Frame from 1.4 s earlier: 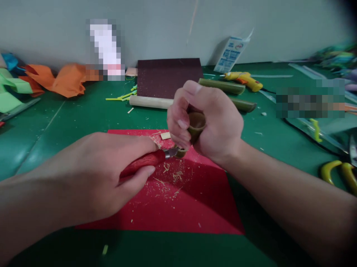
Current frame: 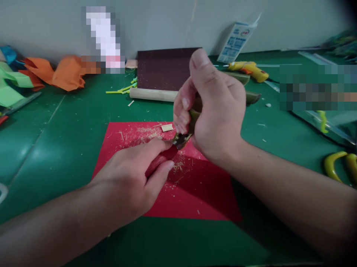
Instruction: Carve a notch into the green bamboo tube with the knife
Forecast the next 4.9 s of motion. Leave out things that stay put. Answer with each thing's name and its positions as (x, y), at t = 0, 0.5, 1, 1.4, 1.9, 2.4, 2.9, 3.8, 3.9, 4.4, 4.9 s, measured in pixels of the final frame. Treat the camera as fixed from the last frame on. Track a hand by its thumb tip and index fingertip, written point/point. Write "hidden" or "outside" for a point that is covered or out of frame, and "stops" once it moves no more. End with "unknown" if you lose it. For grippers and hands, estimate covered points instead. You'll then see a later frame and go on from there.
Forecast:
red-handled carving knife: (161, 159) (157, 154) (150, 158) (145, 155) (147, 150) (160, 147) (155, 153) (156, 159) (156, 160) (162, 146) (166, 141)
notched green bamboo tube: (191, 127) (188, 123) (186, 122) (186, 122) (186, 119) (181, 120) (177, 121) (179, 122) stops
left hand: (167, 162)/(175, 148) (165, 154)/(170, 144) (155, 159)/(165, 146) (148, 157)/(161, 149) (137, 159)/(160, 137) (147, 165)/(162, 148) (146, 165)/(159, 146) (151, 163)/(163, 145) (151, 163)/(162, 146) (155, 161)/(163, 148) (158, 156)/(167, 142)
right hand: (205, 29)/(194, 109) (196, 52)/(190, 108) (197, 45)/(191, 105) (186, 69)/(190, 104) (182, 86)/(186, 95) (181, 95)/(180, 92) (173, 93)/(173, 91) (172, 87)/(172, 93) (171, 83)/(172, 96) (176, 84)/(172, 97) (174, 82)/(173, 95)

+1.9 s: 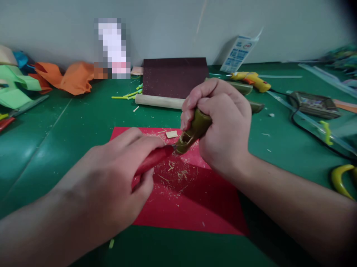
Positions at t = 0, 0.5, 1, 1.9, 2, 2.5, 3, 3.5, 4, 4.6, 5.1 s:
red-handled carving knife: (155, 158) (167, 155) (162, 161) (163, 168) (163, 168) (169, 154) (172, 149) (166, 158) (165, 155) (172, 147) (159, 139)
notched green bamboo tube: (195, 129) (191, 130) (187, 131) stops
left hand: (144, 167)/(167, 145) (154, 174)/(168, 156) (152, 173)/(166, 154) (158, 172)/(169, 153) (158, 172)/(168, 154) (162, 169)/(169, 156) (164, 164)/(172, 150) (161, 165)/(172, 149) (163, 161)/(174, 142) (161, 162)/(174, 146) (153, 151)/(169, 140)
right hand: (193, 97)/(197, 107) (191, 106)/(191, 104) (183, 104)/(184, 103) (183, 98)/(183, 105) (183, 95)/(183, 107) (187, 96)/(183, 108) (184, 93)/(184, 106) (185, 96)/(185, 110) (185, 98)/(185, 111) (187, 99)/(186, 114) (187, 102)/(185, 112)

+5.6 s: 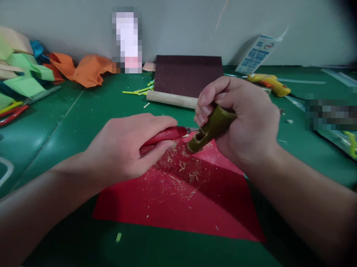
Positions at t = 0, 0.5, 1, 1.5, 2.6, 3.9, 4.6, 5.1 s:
red-handled carving knife: (167, 135) (177, 141) (179, 139) (175, 129) (167, 126) (186, 132) (162, 115) (190, 169)
left hand: (170, 142)/(178, 129) (186, 138)/(186, 139) (190, 136)/(186, 141) (184, 119)/(179, 125) (176, 124)/(173, 124) (192, 134)/(190, 127) (181, 108)/(181, 111) (199, 177)/(209, 165)

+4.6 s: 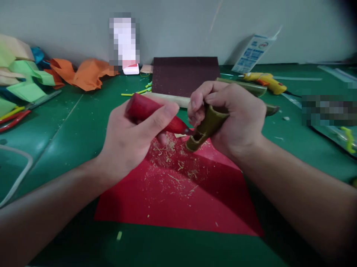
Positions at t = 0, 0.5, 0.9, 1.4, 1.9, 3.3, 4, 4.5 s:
red-handled carving knife: (158, 116) (187, 167) (190, 176) (186, 173) (158, 120) (156, 128) (167, 137) (168, 152)
left hand: (175, 109)/(176, 112) (195, 174)/(204, 163) (203, 177)/(202, 161) (200, 176)/(202, 160) (182, 122)/(177, 118) (177, 128)/(169, 120) (178, 142)/(175, 134) (166, 160)/(187, 134)
right hand: (204, 98)/(200, 107) (205, 99)/(199, 103) (205, 98)/(198, 104) (204, 99)/(197, 104) (205, 99)/(195, 105) (207, 102)/(203, 109) (206, 95)/(201, 110) (214, 94)/(208, 98)

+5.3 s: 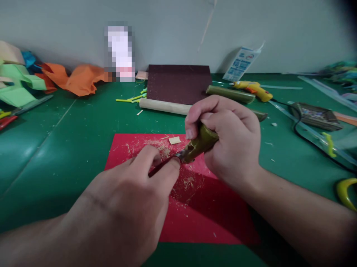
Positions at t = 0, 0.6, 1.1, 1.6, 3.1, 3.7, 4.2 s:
red-handled carving knife: (163, 164) (166, 163) (166, 158) (165, 160) (168, 153) (170, 157) (177, 153)
left hand: (157, 185)/(176, 168) (168, 188)/(182, 169) (163, 177)/(178, 160) (162, 180)/(177, 159) (161, 171)/(178, 152) (158, 170)/(178, 152) (163, 168)/(172, 149)
right hand: (196, 110)/(192, 122) (196, 107)/(196, 124) (194, 112)/(196, 126) (202, 95)/(203, 129) (195, 94)/(208, 127) (196, 88)/(206, 124) (195, 93)/(202, 125)

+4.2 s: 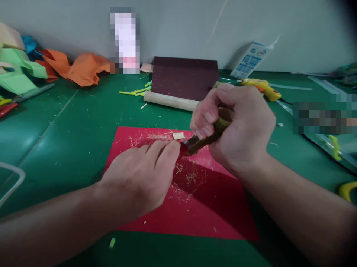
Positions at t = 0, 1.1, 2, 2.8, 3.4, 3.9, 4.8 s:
red-handled carving knife: (182, 148) (163, 151) (157, 137) (156, 153) (158, 158) (159, 155) (159, 151)
notched green bamboo tube: (211, 133) (211, 133) (208, 154) (212, 154) (221, 149) (228, 150) (223, 137)
left hand: (167, 162)/(177, 144) (171, 151)/(179, 142) (151, 123)/(157, 126) (151, 136)/(156, 140) (162, 146)/(170, 146) (163, 136)/(159, 143) (155, 154)/(167, 148)
right hand: (208, 84)/(213, 119) (214, 83)/(218, 121) (204, 93)/(215, 107) (217, 77)/(221, 115) (255, 54)/(226, 135) unknown

